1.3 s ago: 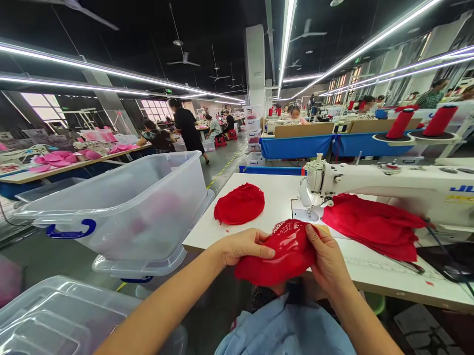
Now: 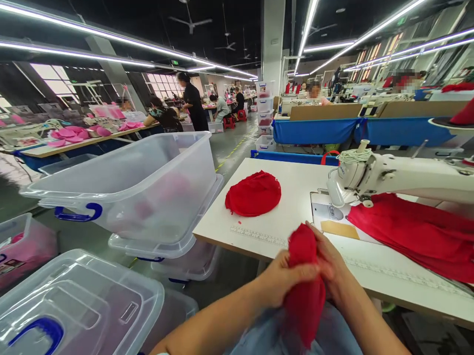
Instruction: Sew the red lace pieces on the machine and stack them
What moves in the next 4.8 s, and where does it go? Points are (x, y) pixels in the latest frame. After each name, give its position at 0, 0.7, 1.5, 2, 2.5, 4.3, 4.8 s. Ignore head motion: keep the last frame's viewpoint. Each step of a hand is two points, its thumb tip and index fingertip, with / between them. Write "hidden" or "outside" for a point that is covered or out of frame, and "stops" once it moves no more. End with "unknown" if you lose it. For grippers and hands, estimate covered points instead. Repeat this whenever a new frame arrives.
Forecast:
red lace piece: (304, 281) (298, 249) (317, 247) (349, 257) (389, 264) (415, 225) (415, 225)
left hand: (320, 272)/(312, 280) (290, 208)/(285, 220) (314, 222)/(312, 218) (338, 236)/(339, 224) (355, 221)/(356, 226) (255, 181)/(258, 184) (259, 191)/(258, 190)
right hand: (306, 221)/(307, 237) (298, 266)/(293, 261) unknown

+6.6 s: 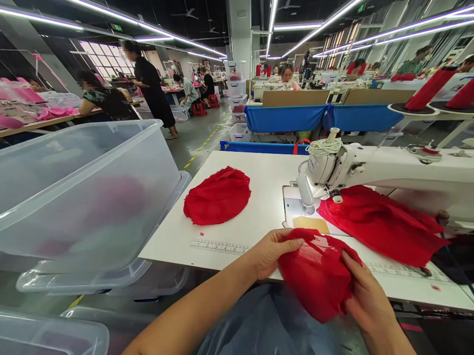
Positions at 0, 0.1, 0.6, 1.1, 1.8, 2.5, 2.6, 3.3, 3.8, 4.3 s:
red lace piece: (318, 271) (318, 271) (300, 265) (293, 246) (275, 242) (291, 239) (294, 244) (281, 249) (301, 260) (384, 231)
metal thread snips: (424, 270) (424, 270) (424, 270) (424, 270) (424, 270) (424, 270) (424, 270) (424, 270) (424, 270) (457, 260)
left hand: (308, 243)/(312, 236) (311, 244)/(316, 237) (291, 214)/(287, 221) (287, 221)/(292, 224) (272, 212)/(275, 217) (275, 206)/(277, 211) (280, 207)/(279, 212) (269, 207)/(274, 214) (284, 211)/(286, 219) (379, 227)/(375, 224)
right hand: (338, 249)/(332, 242) (338, 249)/(333, 242) (317, 268)/(298, 254) (306, 244)/(288, 240) (296, 271)/(279, 254) (314, 248)/(305, 243) (325, 244)/(310, 244) (291, 272)/(303, 300) (318, 289)/(323, 315) (438, 254)/(443, 244)

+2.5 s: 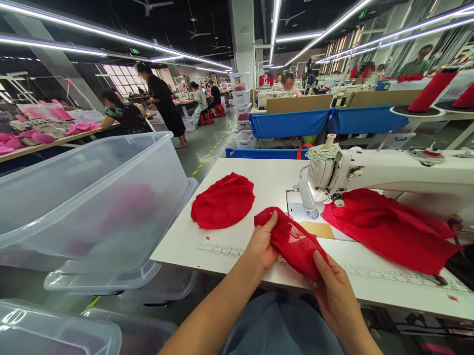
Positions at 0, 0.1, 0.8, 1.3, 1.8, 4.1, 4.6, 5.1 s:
red lace piece: (293, 243) (296, 247) (283, 252) (304, 263) (388, 234) hidden (401, 234) (401, 234)
red lace piece: (223, 201) (223, 201) (223, 201) (223, 201) (223, 201) (223, 201) (223, 202) (263, 249)
metal thread snips: (438, 280) (438, 280) (438, 280) (438, 280) (470, 266) hidden hidden hidden
left hand: (277, 210)/(279, 214) (281, 211)/(281, 216) (272, 211)/(276, 217) (286, 215)/(288, 222) (380, 230)/(377, 228) (279, 253)/(289, 248) (222, 190)/(225, 195) (273, 279)/(270, 279)
right hand: (314, 250)/(306, 246) (325, 246)/(312, 247) (291, 274)/(304, 302) (318, 291)/(324, 318) (444, 258)/(453, 249) unknown

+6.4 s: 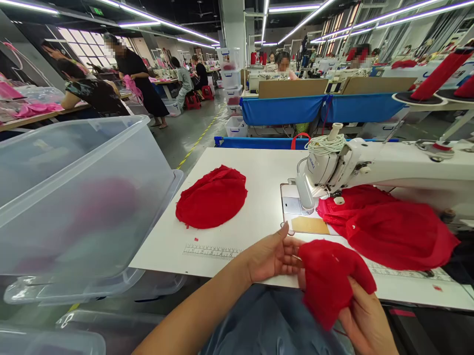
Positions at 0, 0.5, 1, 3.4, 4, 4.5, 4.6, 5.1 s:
red lace piece: (333, 263) (333, 257) (334, 256) (390, 237) stops
red lace piece: (212, 197) (212, 197) (212, 197) (285, 243) (284, 238) (285, 238) (284, 238) (276, 228)
left hand: (297, 229)/(306, 248) (328, 251)/(327, 238) (326, 230)/(326, 225) (264, 199)/(272, 208) (275, 209)/(278, 216) (280, 211)/(277, 213) (276, 207)/(270, 210) (269, 198)/(262, 202)

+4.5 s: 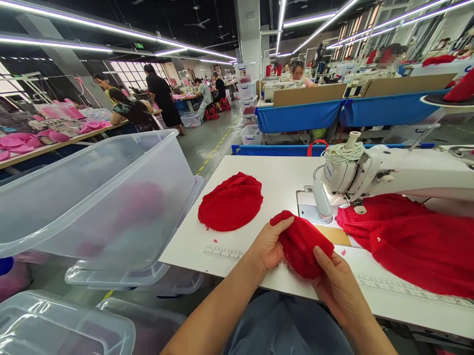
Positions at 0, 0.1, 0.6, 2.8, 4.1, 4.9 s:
red lace piece: (302, 245) (301, 244) (292, 234) hidden hidden hidden
red lace piece: (230, 202) (230, 202) (230, 202) (235, 208) (310, 287) (322, 299)
left hand: (297, 217)/(293, 219) (293, 213)/(287, 216) (285, 204)/(279, 208) (228, 189)/(232, 192) (312, 276)/(315, 274) outside/(312, 353)
right hand: (313, 244)/(305, 237) (309, 248)/(302, 243) (307, 247)/(305, 263) (304, 275)/(295, 272) (333, 238)/(325, 240) (317, 232)/(324, 244)

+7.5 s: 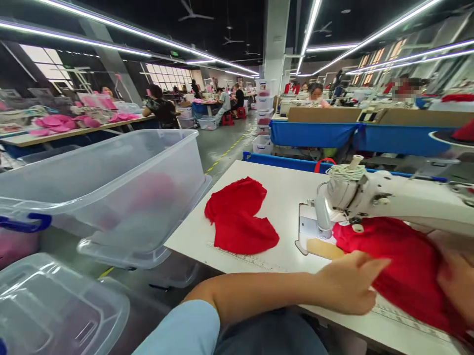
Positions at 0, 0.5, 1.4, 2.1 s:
red lace piece: (359, 265) (381, 250) stops
red lace piece: (245, 234) (247, 236) (277, 265) (289, 291)
left hand: (368, 289)/(388, 264) (250, 222)/(248, 220) (284, 259)/(285, 259) (312, 352)/(282, 339)

